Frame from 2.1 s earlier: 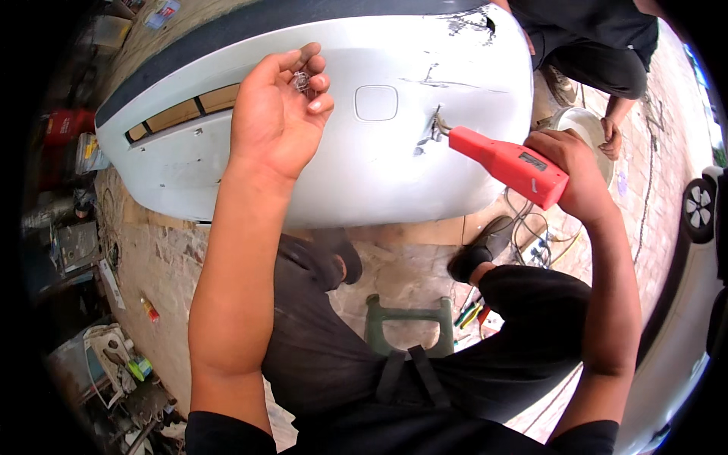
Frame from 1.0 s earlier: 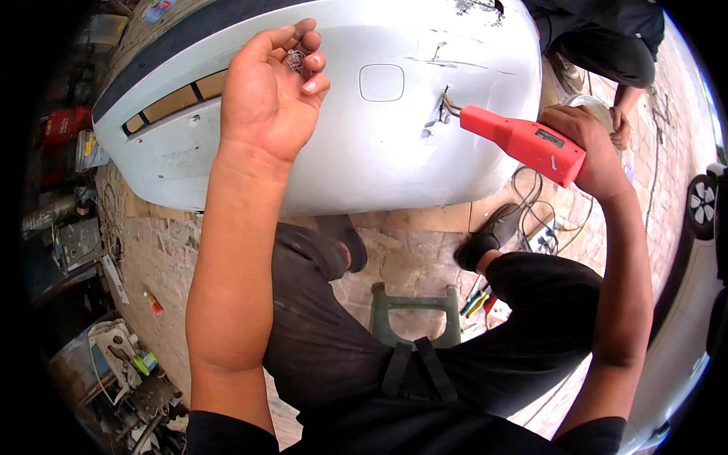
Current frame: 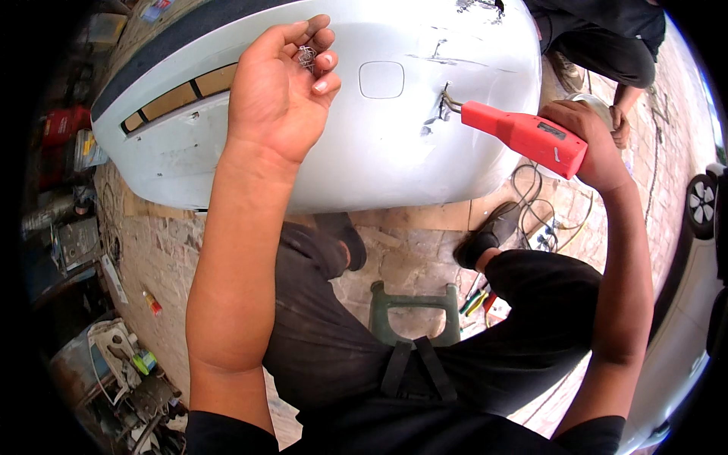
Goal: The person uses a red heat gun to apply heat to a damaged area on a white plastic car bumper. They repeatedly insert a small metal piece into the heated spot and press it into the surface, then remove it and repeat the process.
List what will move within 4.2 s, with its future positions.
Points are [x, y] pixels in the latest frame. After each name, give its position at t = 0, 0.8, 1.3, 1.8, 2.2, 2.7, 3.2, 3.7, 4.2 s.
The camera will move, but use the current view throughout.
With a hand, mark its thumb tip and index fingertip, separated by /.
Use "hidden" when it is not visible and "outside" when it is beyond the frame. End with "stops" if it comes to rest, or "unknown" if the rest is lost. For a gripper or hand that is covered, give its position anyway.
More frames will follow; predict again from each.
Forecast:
bunch of small metal staples: [305, 56] [313, 55] [316, 54] [320, 54] [324, 53] [323, 54] [322, 55] hidden hidden
left hand: [304, 28]/[329, 24] [308, 26]/[327, 25] [311, 25]/[334, 22] [317, 24]/[341, 21] [325, 22]/[347, 20] unknown
right hand: [545, 142]/[545, 127] [544, 143]/[546, 129] [540, 152]/[543, 136] [539, 153]/[540, 137] [538, 156]/[537, 139] [538, 158]/[537, 140] [541, 152]/[542, 134] [541, 148]/[528, 108] [541, 149]/[530, 120]

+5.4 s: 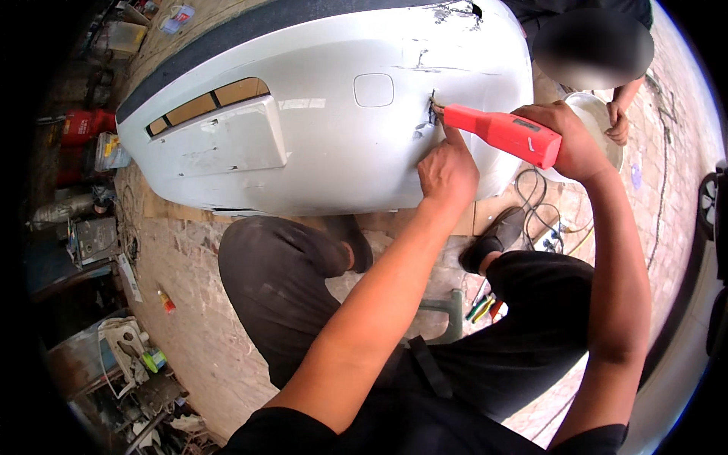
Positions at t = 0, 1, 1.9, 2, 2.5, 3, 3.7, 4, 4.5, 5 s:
red heat gun (hot stapler): [507, 134] [503, 135] [505, 139] [509, 141] [521, 145] [557, 217] [491, 224] [534, 214] [524, 218] [468, 237]
bunch of small metal staples: hidden hidden hidden hidden hidden [444, 206] [453, 234] [457, 245] [458, 242] [466, 247]
left hand: [456, 154]/[437, 119] [460, 286]/[443, 276] [429, 173]/[411, 200] [427, 170]/[408, 199] [428, 162]/[422, 167] [447, 186]/[483, 162] [446, 232]/[485, 222] [445, 236]/[481, 210] [459, 245]/[482, 210] [464, 266]/[482, 224]
right hand: [528, 145]/[515, 125] [525, 147]/[513, 129] [528, 145]/[512, 125] [532, 147]/[517, 127] [543, 157]/[533, 135] [504, 251]/[524, 216] [465, 258]/[478, 230] [492, 242]/[508, 215] [482, 251]/[499, 224] [469, 259]/[483, 233]

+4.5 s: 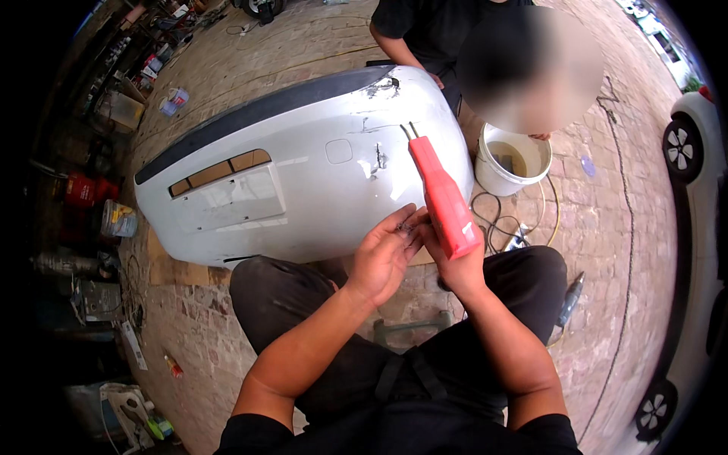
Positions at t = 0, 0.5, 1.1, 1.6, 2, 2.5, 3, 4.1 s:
red heat gun (hot stapler): [444, 200] [407, 221] [460, 198] [456, 197] [459, 195] [457, 195] [457, 201] [463, 199]
bunch of small metal staples: [405, 231] [410, 231] [416, 230] [416, 234] [421, 231] [416, 233] [411, 237] hidden
left hand: [405, 231]/[417, 207] [414, 247]/[419, 215] [417, 235]/[426, 221] [408, 226]/[419, 222] [412, 230]/[422, 220] [408, 230]/[416, 214] [410, 228]/[417, 215] [420, 236]/[424, 227]
right hand: [422, 232]/[428, 209] [414, 237]/[416, 216] [432, 221]/[437, 207] [431, 224]/[434, 209] [435, 221]/[435, 209] [432, 224]/[435, 210] [425, 234]/[434, 212] [432, 229]/[438, 217]

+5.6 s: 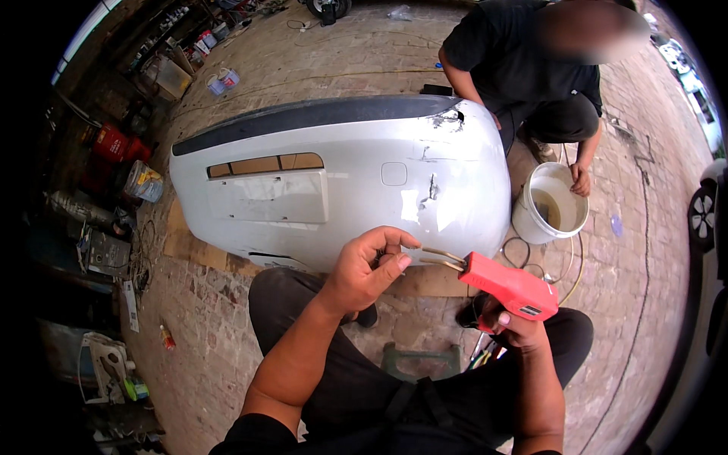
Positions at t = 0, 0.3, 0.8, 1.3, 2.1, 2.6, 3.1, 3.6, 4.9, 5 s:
red heat gun (hot stapler): [510, 288] [509, 288] [506, 290] [503, 292] [485, 297] [497, 283] [503, 281] [503, 280] [490, 230] [490, 228]
left hand: [406, 260]/[414, 246] [407, 261]/[415, 248] [404, 265]/[412, 252] [401, 268]/[407, 255] [404, 244]/[412, 230] [412, 229]/[416, 223] [420, 236]/[429, 226] [420, 237]/[428, 227] [437, 232]/[432, 225] [439, 235]/[431, 226]
right hand: [499, 320]/[490, 284] [499, 319]/[490, 283] [493, 318]/[487, 280] [489, 321]/[487, 286] [466, 313]/[469, 290] [475, 307]/[476, 286] [483, 305]/[480, 294] [483, 302]/[481, 280] [501, 240]/[497, 222] [502, 238]/[498, 220]

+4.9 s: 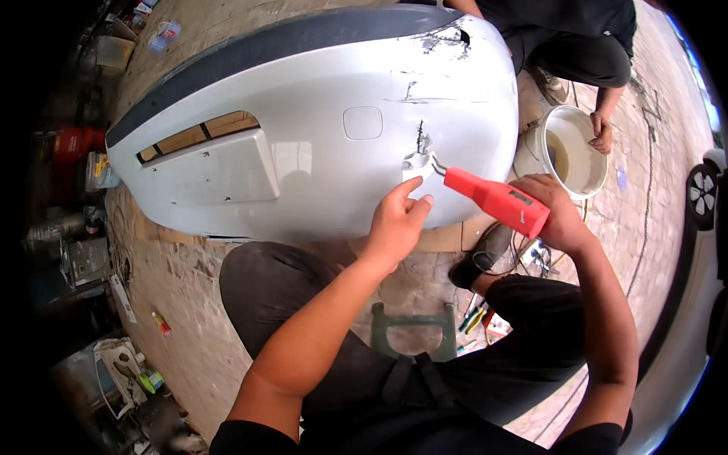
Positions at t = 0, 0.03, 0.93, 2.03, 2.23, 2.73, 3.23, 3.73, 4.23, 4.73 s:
red heat gun (hot stapler): [500, 201] [501, 198] [497, 181] [496, 185] [481, 199] [441, 218] [454, 220] [438, 218] [439, 215] [460, 245]
left hand: [429, 199]/[420, 184] [431, 202]/[419, 184] [452, 243]/[450, 239] [426, 205]/[433, 203] [426, 205]/[434, 205] [422, 200]/[431, 202] [443, 218]/[432, 223] [436, 211]/[423, 209] [433, 205]/[424, 206] [388, 175]/[399, 174]
right hand: [514, 217]/[511, 192] [516, 213]/[512, 189] [516, 183]/[512, 164] [502, 205]/[501, 185] [479, 225]/[482, 204] [420, 238]/[432, 219] [430, 236]/[446, 217] [416, 236]/[433, 214] [417, 235]/[433, 213] [430, 266]/[440, 245]

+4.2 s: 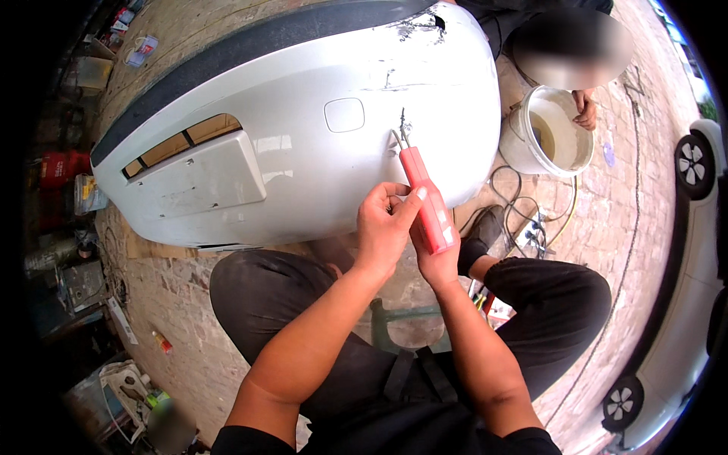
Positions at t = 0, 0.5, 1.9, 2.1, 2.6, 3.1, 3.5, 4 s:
red heat gun (hot stapler): [428, 202] [452, 231] [503, 267] [496, 263] [506, 290] [508, 298] stops
bunch of small metal staples: hidden hidden hidden hidden hidden [375, 276] [359, 273] [349, 280]
left hand: [421, 192]/[411, 194] [372, 166]/[384, 164] [426, 247]/[422, 244] [415, 246]/[416, 243] [381, 242]/[385, 230] [375, 276]/[389, 256] [379, 282]/[386, 259] [377, 288]/[379, 261]
right hand: [408, 225]/[421, 202] [423, 254]/[432, 232] [468, 295]/[477, 274] [464, 293]/[470, 274] [479, 327]/[475, 302] [485, 336]/[482, 308] [486, 334]/[479, 305] [485, 339]/[480, 290]

